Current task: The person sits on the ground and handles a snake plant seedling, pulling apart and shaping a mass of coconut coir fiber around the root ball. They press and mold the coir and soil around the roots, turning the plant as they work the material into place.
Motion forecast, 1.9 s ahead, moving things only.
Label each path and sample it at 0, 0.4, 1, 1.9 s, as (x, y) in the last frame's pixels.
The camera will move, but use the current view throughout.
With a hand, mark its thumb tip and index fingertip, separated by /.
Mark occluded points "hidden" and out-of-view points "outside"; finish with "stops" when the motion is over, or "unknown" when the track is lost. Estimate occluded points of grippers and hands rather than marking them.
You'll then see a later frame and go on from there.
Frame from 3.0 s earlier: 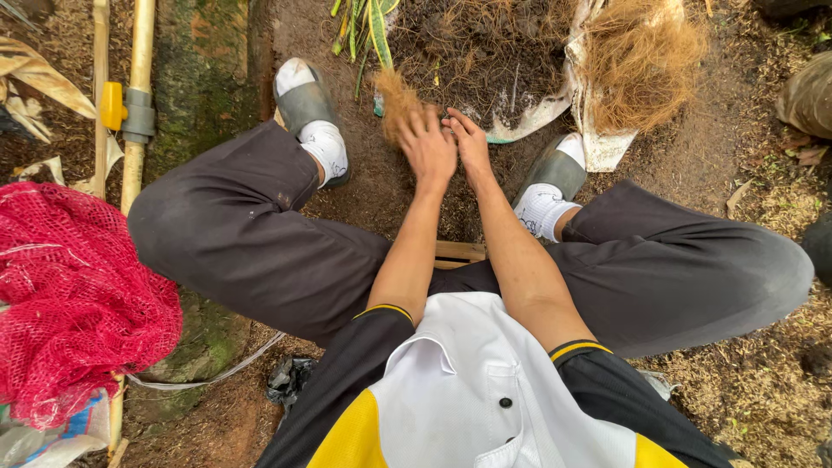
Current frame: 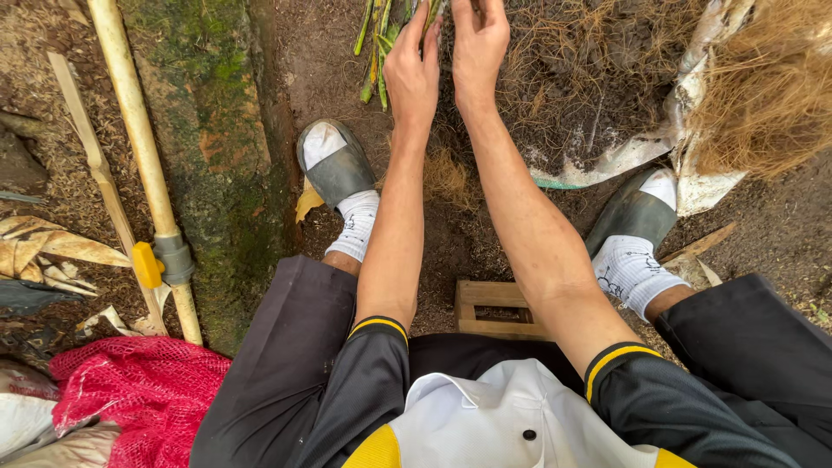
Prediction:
snake plant seedling: (433, 13) outside (623, 47) (550, 85)

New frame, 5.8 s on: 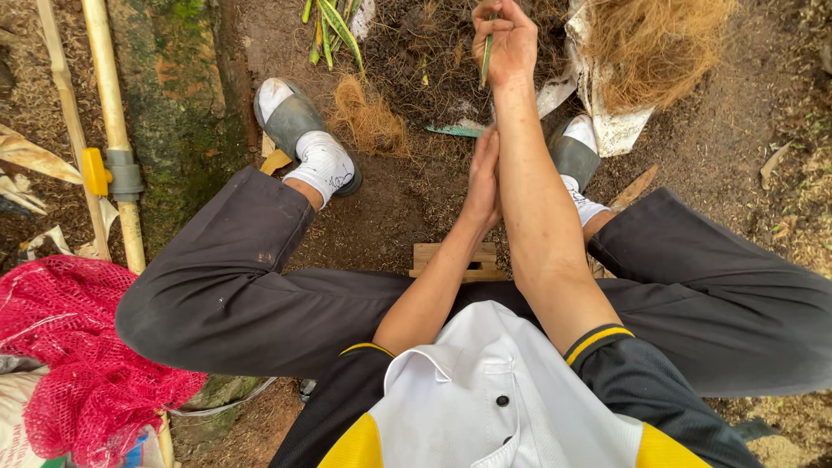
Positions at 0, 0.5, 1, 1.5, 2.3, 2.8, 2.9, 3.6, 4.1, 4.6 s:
snake plant seedling: hidden hidden hidden (420, 55) (428, 54) (433, 47) (434, 45) (455, 36) (458, 15) (474, 6)
left hand: (496, 121)/(509, 104) (514, 125)/(539, 125) (508, 115)/(534, 119) (459, 74)/(457, 61) (447, 91)/(445, 63) (445, 88)/(448, 64) (447, 90)/(450, 66) (465, 83)/(469, 57) (477, 69)/(478, 41) (482, 52)/(486, 19)

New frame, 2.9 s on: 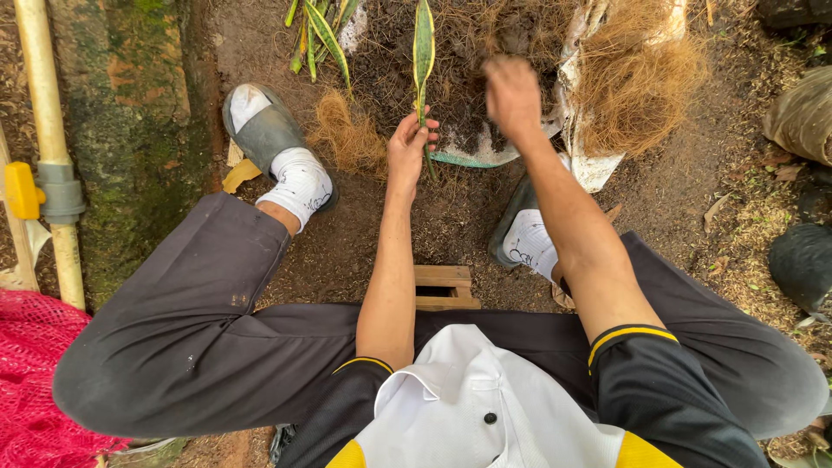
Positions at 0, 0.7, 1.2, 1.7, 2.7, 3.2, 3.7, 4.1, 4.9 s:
snake plant seedling: (422, 65) (445, 59) (451, 40) (470, 38) (458, 33) (468, 30) (444, 40) (440, 35) (441, 33)
dark lump of soil: hidden hidden (524, 82) (534, 98) (494, 113) (507, 118) (504, 117) (494, 104) (499, 115)
left hand: (432, 112)/(436, 87) (451, 107)/(456, 81) (465, 96)/(467, 67) (474, 84)/(480, 51) (478, 69)/(477, 37) (493, 87)/(490, 54) (478, 81)/(469, 57) (475, 85)/(467, 60) (489, 99)/(481, 77)
right hand: (476, 62)/(474, 35) (487, 65)/(532, 8) (500, 75)/(508, 37) (522, 106)/(530, 74) (478, 129)/(493, 82) (492, 115)/(492, 102) (509, 110)/(505, 78) (490, 128)/(495, 75) (482, 125)/(503, 94)

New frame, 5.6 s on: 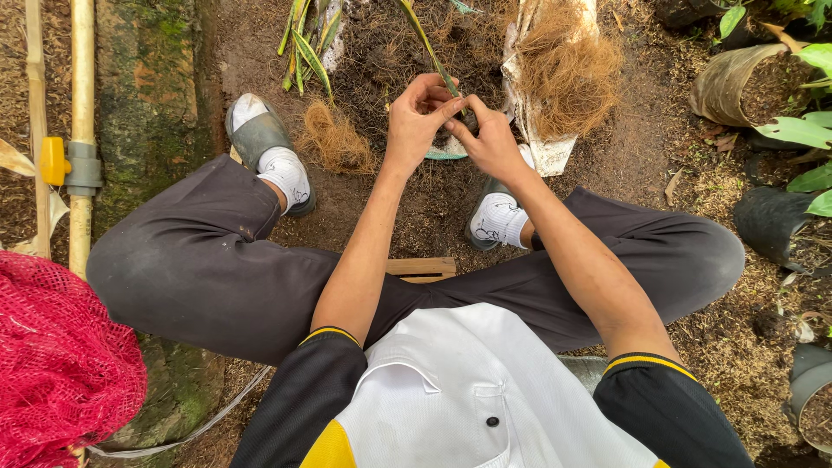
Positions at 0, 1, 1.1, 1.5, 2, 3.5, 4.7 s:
snake plant seedling: (429, 49) (436, 51) (437, 49) (436, 53) (440, 54) (454, 54) (437, 53)
right hand: (446, 123)/(459, 110) (453, 119)/(454, 110) (451, 118)/(453, 107) (448, 117)/(453, 109) (456, 113)/(459, 111) (448, 119)/(445, 88) (442, 124)/(452, 109)

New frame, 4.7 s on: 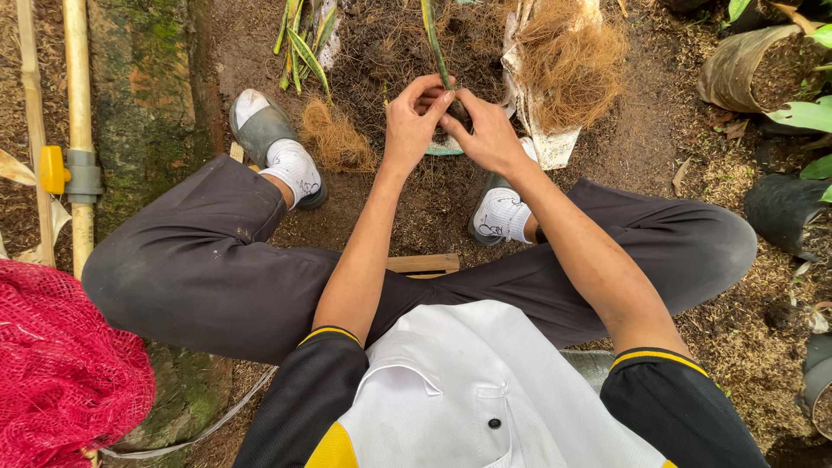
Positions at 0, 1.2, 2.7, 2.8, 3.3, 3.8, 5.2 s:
snake plant seedling: (435, 47) (459, 52) (385, 54) (387, 51) (403, 67) (404, 68) (402, 74)
dark lump of soil: (456, 112) (457, 121) (397, 112) (396, 108) (405, 126) (403, 131) (400, 137)
left hand: (452, 97)/(452, 81) (460, 92)/(462, 78) (405, 67)/(403, 41) (403, 70)/(408, 46) (419, 107)/(416, 76) (419, 115)/(415, 87) (418, 115)/(413, 88)
right hand: (442, 119)/(452, 104) (471, 100)/(449, 123) (485, 74)/(458, 103) (484, 75)/(462, 102) (458, 93)/(464, 98) (454, 84)/(460, 77) (444, 128)/(436, 118)

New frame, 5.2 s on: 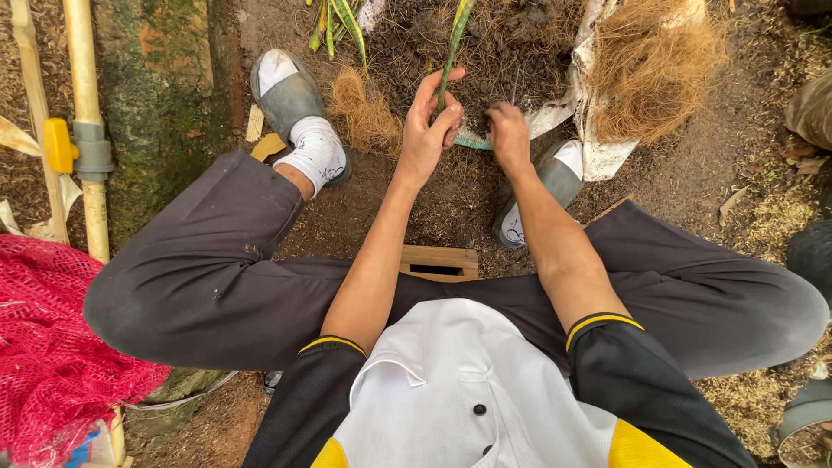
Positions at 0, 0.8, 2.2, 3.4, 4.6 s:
snake plant seedling: (452, 49) (450, 46) (478, 6) (468, 24) (485, 30)
dark lump of soil: (438, 122) (442, 128) (464, 77) (477, 101) (488, 103)
left hand: (463, 102)/(462, 67) (449, 95)/(459, 69) (485, 49)/(495, 43) (482, 71)/(506, 60) (507, 97)/(514, 90)
right hand: (485, 106)/(479, 93) (480, 108)/(472, 92) (669, 116)/(697, 76) (616, 140)/(618, 112) (615, 139)/(619, 114)

